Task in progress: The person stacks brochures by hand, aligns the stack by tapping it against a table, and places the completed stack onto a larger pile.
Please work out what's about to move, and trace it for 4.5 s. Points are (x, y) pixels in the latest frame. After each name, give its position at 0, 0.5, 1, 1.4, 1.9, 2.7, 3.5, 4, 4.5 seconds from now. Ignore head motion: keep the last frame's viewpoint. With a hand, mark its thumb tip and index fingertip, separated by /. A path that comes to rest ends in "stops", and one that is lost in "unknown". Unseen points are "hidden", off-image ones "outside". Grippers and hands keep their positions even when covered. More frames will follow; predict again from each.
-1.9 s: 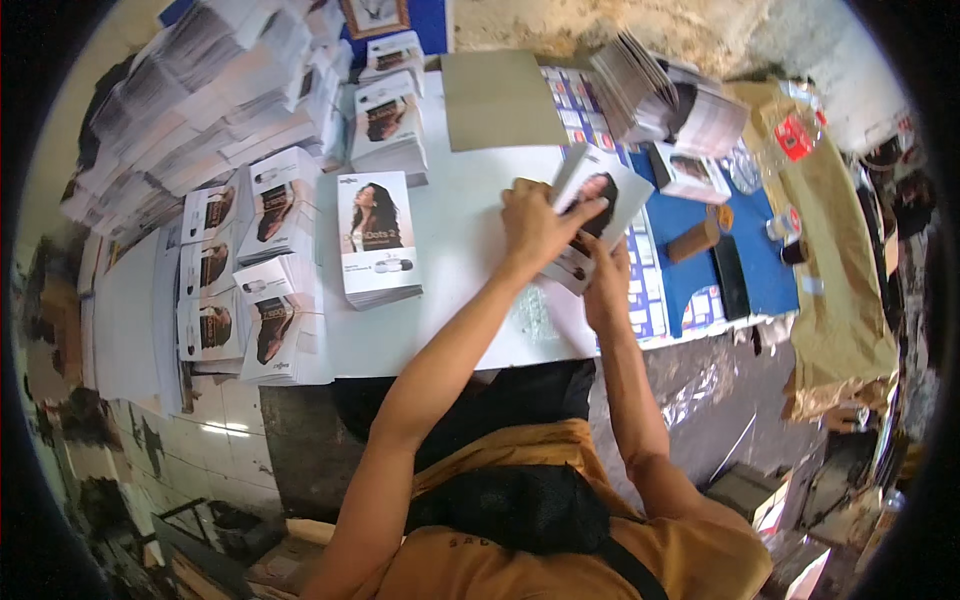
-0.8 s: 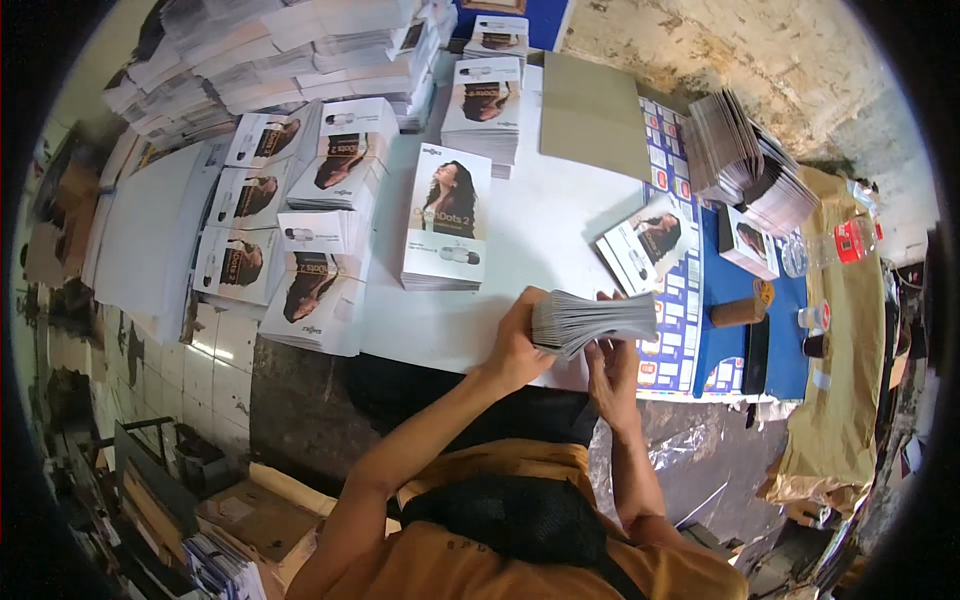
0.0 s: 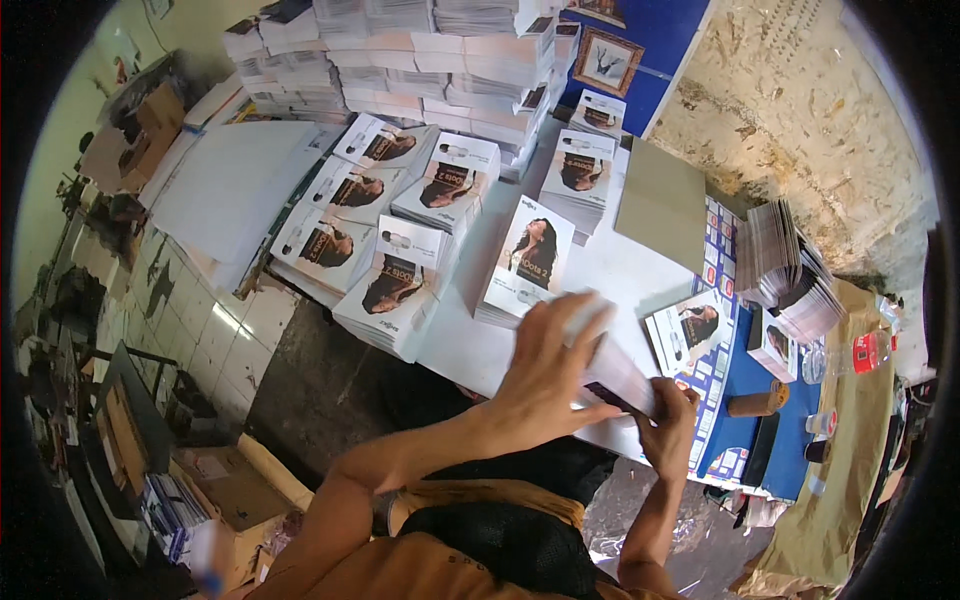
thin stack of brochures: (612, 375) (606, 378) (595, 376) (527, 268) (520, 269) (555, 345) (547, 372) (546, 352) (541, 338)
thick stack of brochures: (528, 261) (528, 261) (528, 261) (528, 261) (523, 274) (583, 304) (580, 324) (584, 319) (575, 309)
left hand: (612, 397)/(600, 305) (578, 392)/(576, 352) (573, 378)/(564, 354) (529, 248)/(492, 223) (522, 238)/(506, 242) (527, 378)/(521, 306) (528, 376)/(529, 333) (505, 364)/(509, 318) (485, 359)/(499, 322)
right hand: (637, 409)/(649, 384) (597, 408)/(596, 395) (591, 403)/(603, 375) (553, 278)/(558, 291) (537, 278)/(548, 275) (563, 385)/(615, 296) (560, 418)/(631, 320) (571, 405)/(627, 328) (566, 388)/(626, 325)

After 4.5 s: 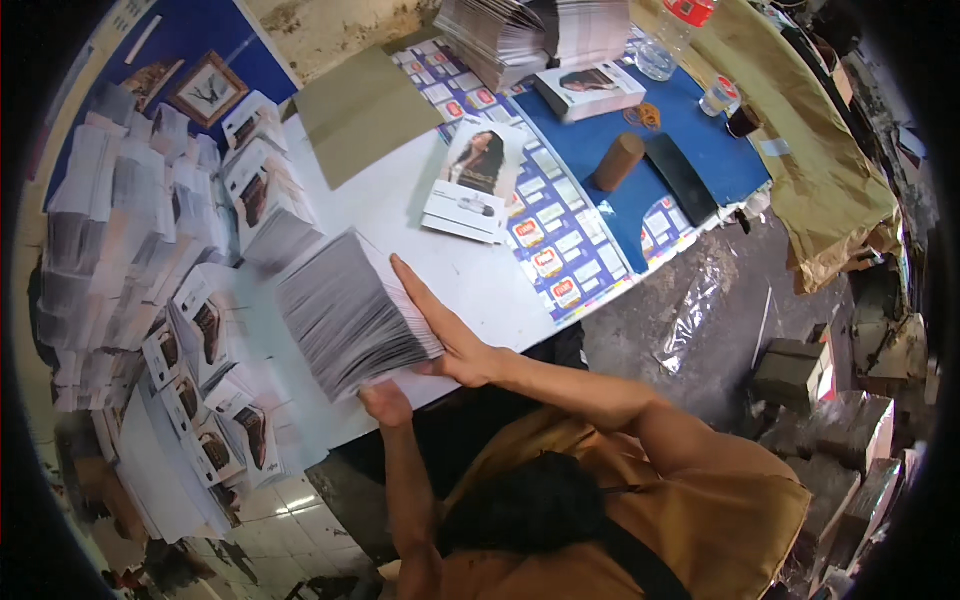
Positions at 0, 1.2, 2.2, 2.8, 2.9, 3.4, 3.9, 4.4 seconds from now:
thin stack of brochures: (372, 333) (400, 335) (422, 342) (380, 308) stops
thick stack of brochures: (348, 300) (367, 302) (387, 309) (372, 289) (373, 288) (383, 288) (373, 292) (365, 297)
rubber band: hidden hidden hidden hidden hidden (641, 116) (650, 79) hidden
left hand: (370, 383)/(352, 345) (386, 348)/(344, 312) (420, 374)/(379, 331) (377, 340)/(339, 297) (373, 338)/(336, 295) (393, 337)/(339, 274) stops
right hand: (417, 359)/(402, 255) (446, 318)/(410, 268) (461, 344)/(425, 275) (508, 279)/(504, 207) (531, 257)/(531, 182) (641, 102)/(647, 102) (645, 65)/(645, 71) (383, 161)/(344, 139)

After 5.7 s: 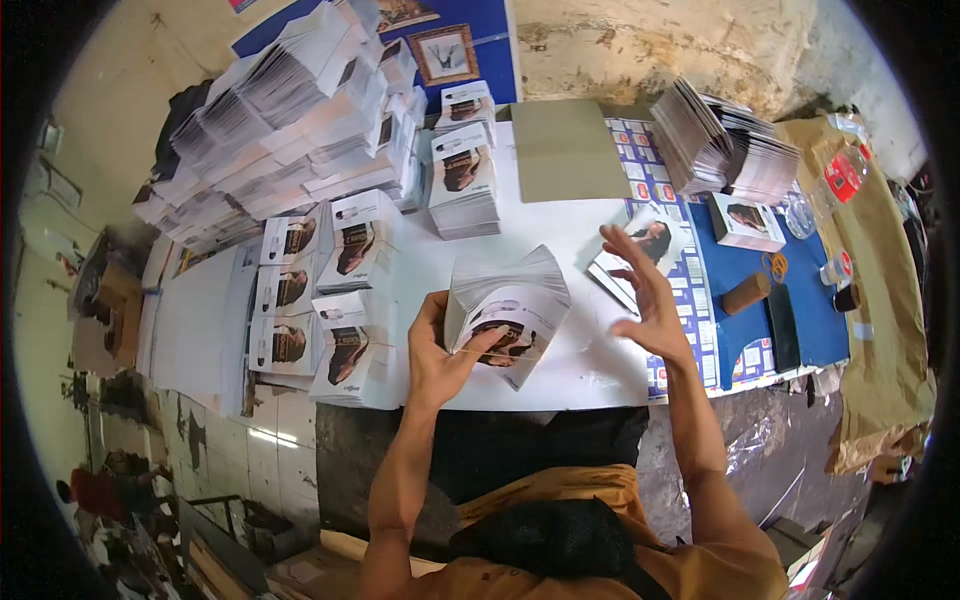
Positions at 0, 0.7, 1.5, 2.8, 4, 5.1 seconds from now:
thin stack of brochures: (506, 322) (518, 323) (531, 321) (243, 269) (269, 245) (269, 245)
thick stack of brochures: (509, 288) (510, 289) (527, 290) (263, 260) (280, 251) (280, 251)
left hand: (499, 327)/(470, 296) (423, 328)/(439, 274) (455, 343)/(449, 274) (200, 228)/(226, 236) (221, 237)/(209, 257) (553, 186)/(539, 194)
right hand: (601, 333)/(616, 225) (571, 294)/(548, 269) (612, 314)/(562, 279) (539, 365)/(533, 322) (524, 367)/(525, 334) (658, 338)/(663, 339)

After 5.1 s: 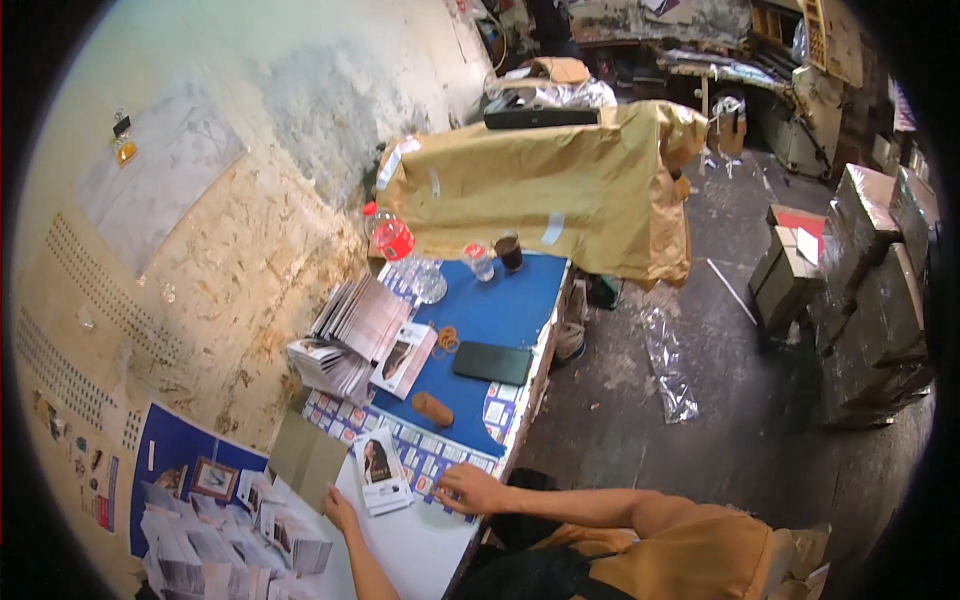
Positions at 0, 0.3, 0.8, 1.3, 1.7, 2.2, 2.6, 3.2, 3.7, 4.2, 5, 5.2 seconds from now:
black smartphone: (492, 363) (492, 363) (492, 363) (492, 363) (492, 361) (481, 361) (471, 371) stops
glass of coffee: (509, 252) (509, 252) (509, 252) (509, 252) (509, 252) (509, 252) (509, 252) (523, 240) (529, 243) (465, 298) (346, 540) (334, 572)
left hand: (333, 480)/(339, 487) (338, 479)/(349, 475) (344, 473)/(364, 475) (342, 468)/(363, 475) (334, 466)/(352, 480) stops
right hand: (441, 492)/(445, 486) (450, 481)/(452, 475) (488, 409)/(488, 397) (504, 368)/(497, 334) (520, 380)/(527, 323) (521, 380)/(516, 332) (507, 358)/(510, 305) (510, 239)/(531, 206) (513, 235)/(540, 212) (446, 299)/(461, 259) (344, 559)/(295, 513) (321, 577)/(291, 541)

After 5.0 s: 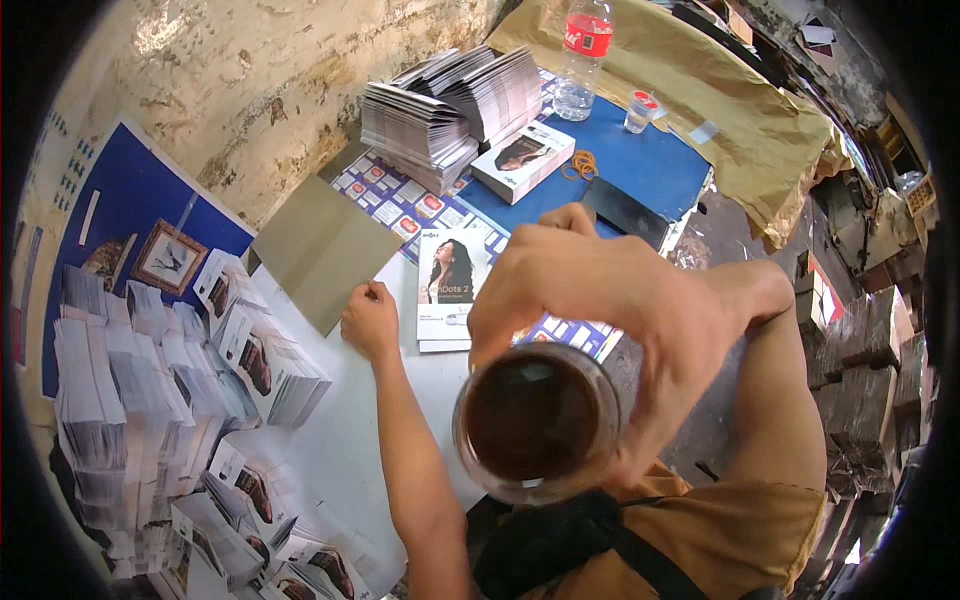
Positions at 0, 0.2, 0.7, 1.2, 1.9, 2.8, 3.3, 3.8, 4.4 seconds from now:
glass of coffee: (535, 420) (541, 501) (548, 543) (540, 525) (553, 546) (569, 541) (553, 538) (548, 549) (555, 534)
right hand: (580, 470)/(489, 356) (576, 532)/(478, 445) (502, 466)/(517, 475) (476, 492)/(488, 487) (510, 487)/(521, 468) (545, 487)/(561, 469) (540, 483)/(528, 459) (597, 542)/(514, 482) (518, 518)/(521, 478)

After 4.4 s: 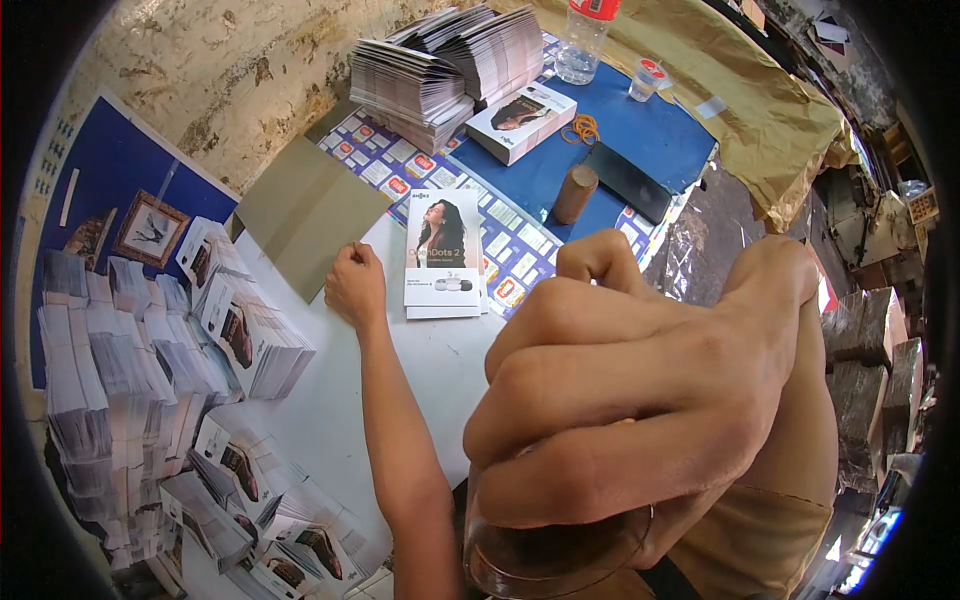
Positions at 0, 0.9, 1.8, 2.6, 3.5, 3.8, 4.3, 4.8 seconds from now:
glass of coffee: (557, 543) (494, 469) (510, 459) (540, 540) (515, 532) (495, 491) (506, 492) (493, 482)
right hand: (515, 525)/(520, 481) (464, 554)/(552, 567) (470, 528)/(571, 544) (432, 459)/(521, 481) (440, 471)/(521, 496) (443, 485)/(527, 503) (470, 471)/(536, 494) (478, 474)/(536, 495)

